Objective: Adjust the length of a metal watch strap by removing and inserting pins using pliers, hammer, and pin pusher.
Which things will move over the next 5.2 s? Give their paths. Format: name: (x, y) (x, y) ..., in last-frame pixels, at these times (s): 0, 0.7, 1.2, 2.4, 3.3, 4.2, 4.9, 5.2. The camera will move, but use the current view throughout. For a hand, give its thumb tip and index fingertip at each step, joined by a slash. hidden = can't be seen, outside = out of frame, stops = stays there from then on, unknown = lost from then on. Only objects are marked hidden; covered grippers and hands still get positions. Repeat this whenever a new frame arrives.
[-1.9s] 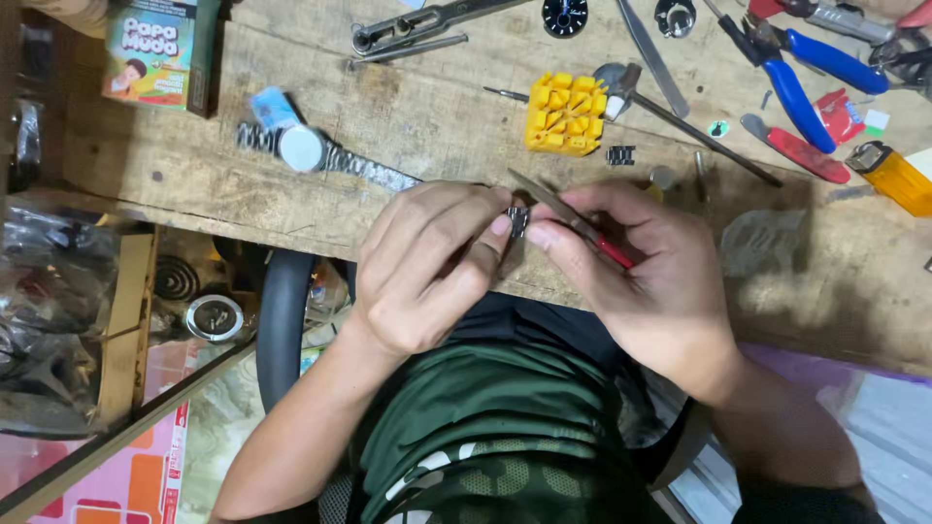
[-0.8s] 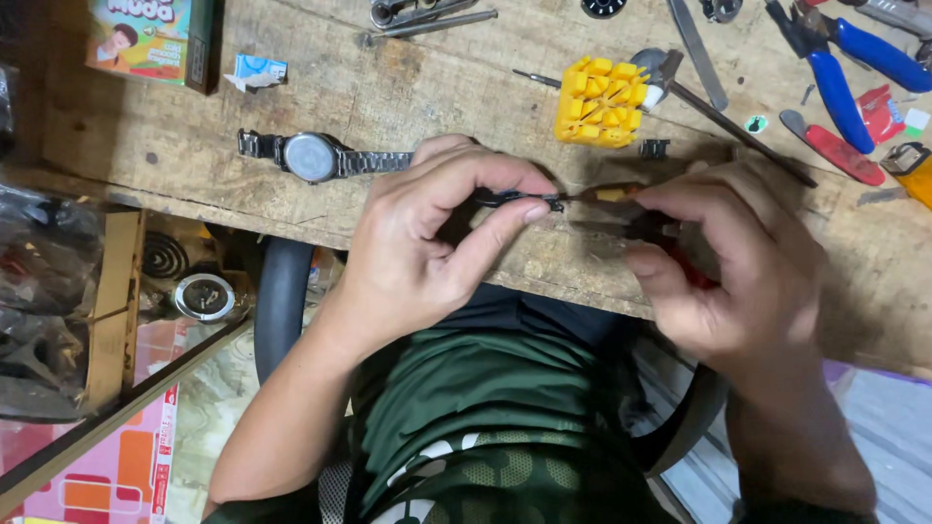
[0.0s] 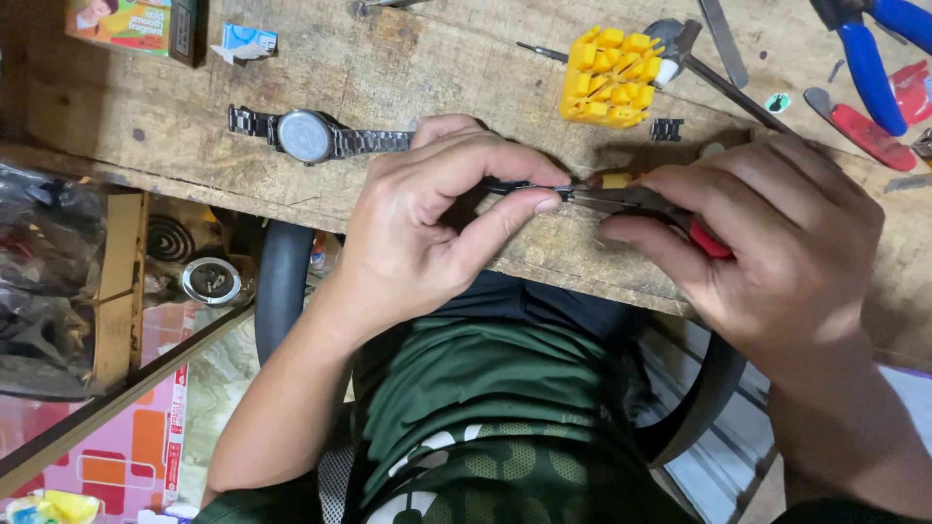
metal-strap wristwatch: (306, 137) (304, 139) (306, 141) (322, 140) (322, 153) (362, 164) (354, 154) (350, 154)
red-handled needle-nose pliers: (655, 207) (631, 211) (609, 213) (622, 210) (619, 219) (630, 224) (676, 238) (696, 233)
right hand: (591, 220)/(654, 186) (599, 228)/(622, 208) (603, 231)/(607, 222) (598, 231)/(617, 223) (580, 228)/(629, 228) (575, 230)/(637, 222) (662, 247)/(695, 229) (809, 190)/(828, 184)

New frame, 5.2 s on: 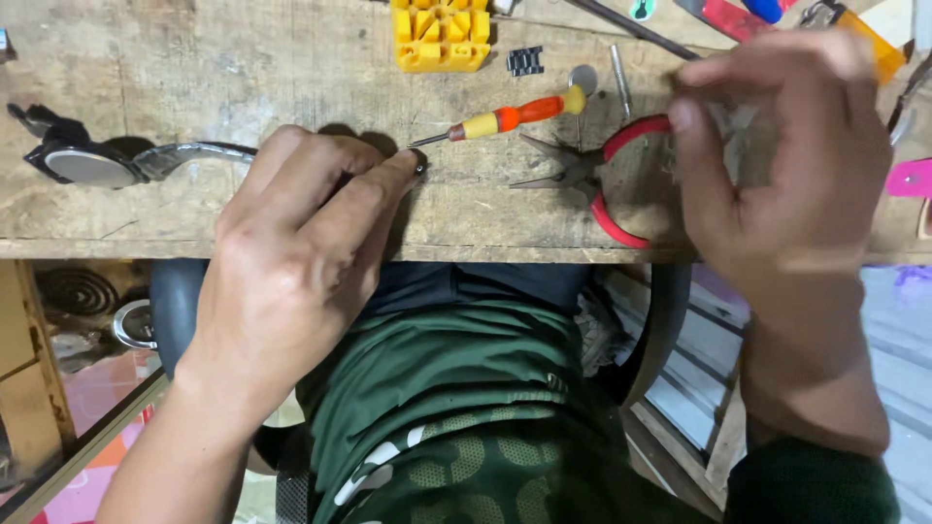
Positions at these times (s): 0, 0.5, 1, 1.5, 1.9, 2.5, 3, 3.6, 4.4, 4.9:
metal-strap wristwatch: (95, 164) (72, 177) (61, 177) (56, 170) (56, 172) (61, 167) (39, 152) (52, 134) outside (44, 167)
small white-tipped hammer: (626, 25) (585, 7) (587, 190) (519, 184) (628, 203) (605, 172) (670, 185) (615, 128) (555, 147) (559, 104)
left hand: (411, 179)/(411, 158) (398, 179)/(390, 165) (377, 178)/(381, 169) (387, 179)/(367, 198) (383, 183)/(371, 199) (387, 179)/(371, 194) (382, 172)/(370, 188) (405, 162)/(409, 162) (342, 183)/(361, 153) (372, 215)/(389, 173)
right hand: (684, 100)/(703, 89) (638, 40)/(647, 37) (644, 228)/(652, 201) (642, 247)/(646, 238) (636, 249)/(626, 220) (595, 260)/(584, 214) (651, 249)/(663, 217) (638, 212)/(652, 191) (589, 224)/(598, 195) (532, 240)/(536, 306)

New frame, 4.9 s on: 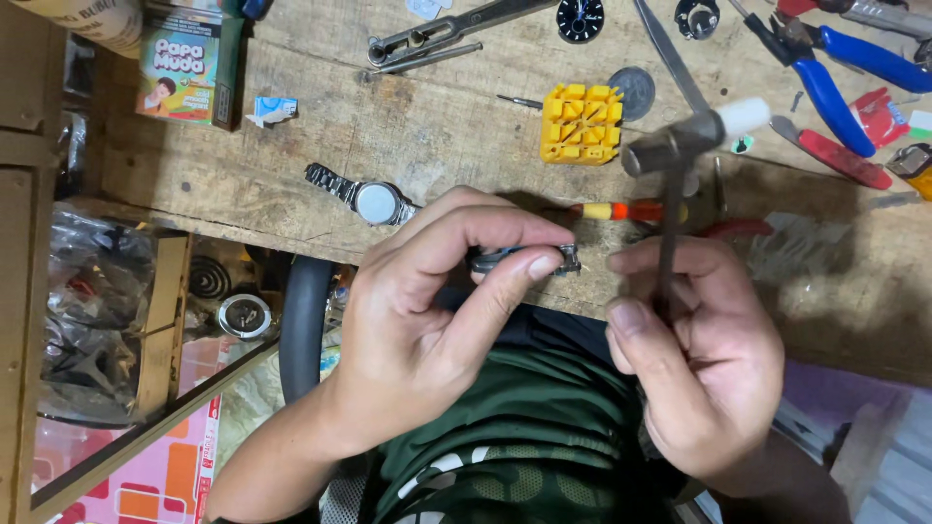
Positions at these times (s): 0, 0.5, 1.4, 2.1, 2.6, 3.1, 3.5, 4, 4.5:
metal-strap wristwatch: (377, 204) (384, 205) (387, 205) (388, 202) (410, 204) (398, 187) (388, 144) (499, 189) (497, 189)
small white-tipped hammer: (671, 204) (658, 180) (642, 181) (664, 168) (668, 145) (693, 184) (598, 213) (585, 205) (595, 203)
left hand: (549, 262)/(560, 237) (573, 303)/(565, 266) (573, 323)/(586, 298) (572, 324)/(590, 294) (588, 293)/(597, 263) (519, 213)/(516, 206) (496, 188)/(490, 200) (488, 188)/(479, 205) (484, 188)/(470, 210)
right hand: (633, 302)/(625, 358) (603, 298)/(602, 287) (605, 307)/(608, 293) (600, 301)/(606, 296) (623, 273)/(612, 276) (689, 262)/(671, 238) (640, 274)/(636, 241) (641, 254)/(627, 225) (644, 258)/(638, 233)

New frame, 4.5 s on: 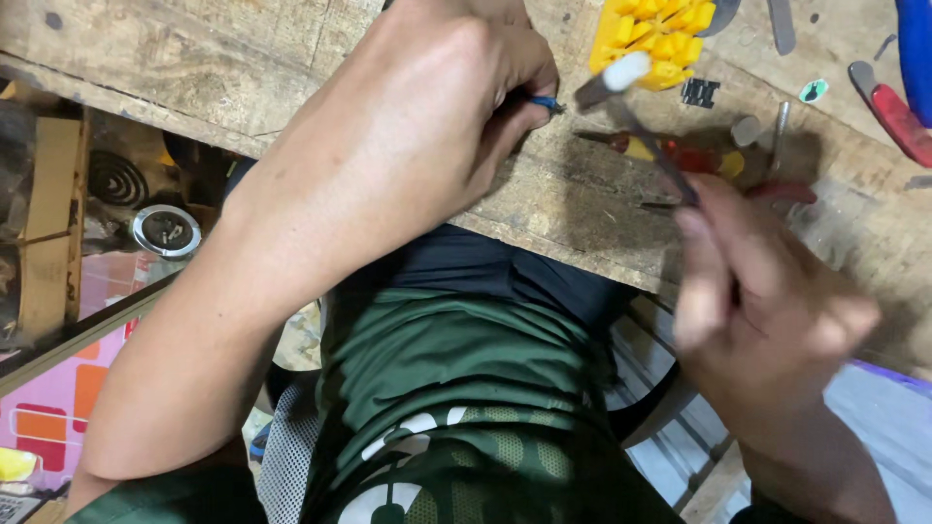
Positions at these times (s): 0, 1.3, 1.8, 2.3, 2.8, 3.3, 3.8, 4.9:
metal-strap wristwatch: (542, 102) (400, 13) (400, 11) outside outside outside (381, 1) (554, 151)
red-handled needle-nose pliers: (765, 194) (765, 194) (765, 194) (765, 194) (765, 194) (765, 194) (765, 194) (723, 220)
small white-tipped hammer: (648, 143) (776, 124) (799, 86) (843, 94) (831, 99) stops
left hand: (523, 98)/(502, 126) (541, 92)/(521, 121) (562, 99)/(550, 93) (562, 104)/(558, 106) (586, 197)/(611, 172) (605, 213)/(626, 182) (575, 158)/(567, 154) (566, 141)/(539, 156)
right hand: (689, 218)/(687, 187) (733, 208)/(754, 172) (804, 210)/(810, 188) (888, 170)/(883, 145) (831, 186)/(846, 148) (737, 224)/(751, 205) (729, 236)/(756, 202) (725, 253)/(751, 181)

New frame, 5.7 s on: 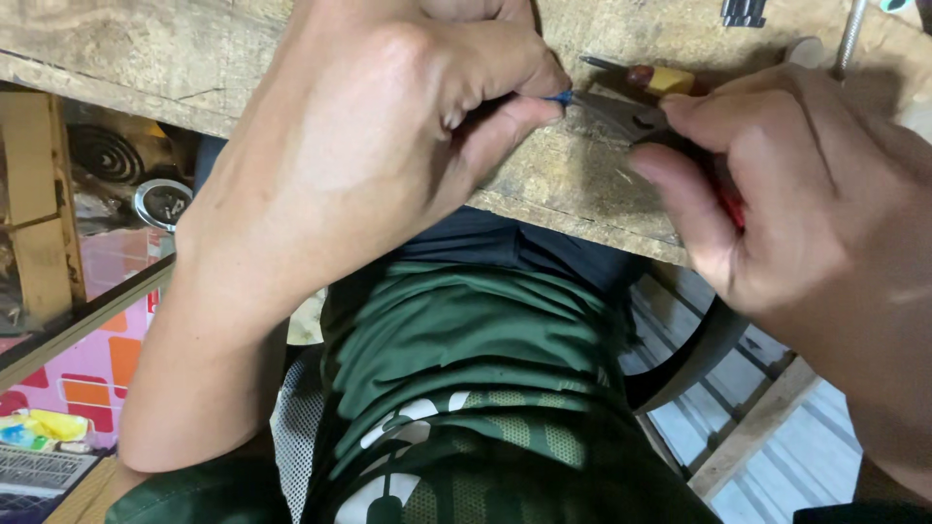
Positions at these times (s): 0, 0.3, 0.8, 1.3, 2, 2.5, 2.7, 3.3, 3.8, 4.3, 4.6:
red-handled needle-nose pliers: (658, 128) (709, 123) (675, 127) (663, 119) (673, 120) (648, 118) (646, 108) (639, 102) (627, 122) (617, 128) (625, 135)
left hand: (567, 94)/(512, 124) (577, 89)/(516, 118) (577, 95)/(520, 119) (580, 93)/(517, 121) (588, 92)/(532, 111) (584, 97)/(539, 108) (587, 99)/(526, 117) (581, 97)/(559, 97) (562, 99)/(549, 93) (560, 100)/(548, 100) (572, 112)/(559, 108)
right hand: (640, 167)/(694, 105) (674, 167)/(731, 90) (626, 150)/(703, 102) (629, 152)/(697, 127) (639, 159)/(701, 108) (609, 165)/(674, 130) (616, 162)/(680, 123) (617, 151)/(681, 121) (610, 170)/(671, 164) (600, 167)/(644, 160) (601, 162)/(655, 155)

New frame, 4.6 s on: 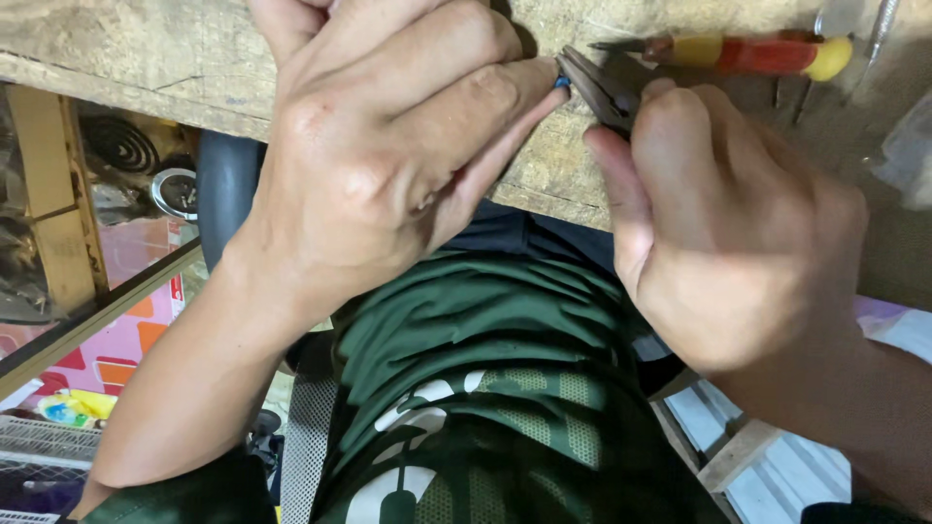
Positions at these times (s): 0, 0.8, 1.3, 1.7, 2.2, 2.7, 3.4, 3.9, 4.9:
metal-strap wristwatch: (562, 82) (565, 86) (581, 73) (572, 82) outside outside outside stops
red-handled needle-nose pliers: (612, 109) (923, 24) outside outside stops
small white-tipped hammer: hidden hidden hidden hidden outside (904, 9) (847, 96) (653, 94) (853, 99)
left hand: (559, 85)/(547, 82) (567, 76)/(545, 95) (553, 88)/(521, 99) (552, 95)/(522, 104) (600, 85)/(554, 90) (589, 92)/(539, 93) (591, 90)/(527, 107) (593, 84)/(529, 101) (582, 69)/(521, 94)
right hand: (603, 140)/(662, 132) (860, 80)/(913, 17) (871, 82)/(850, 42) unknown

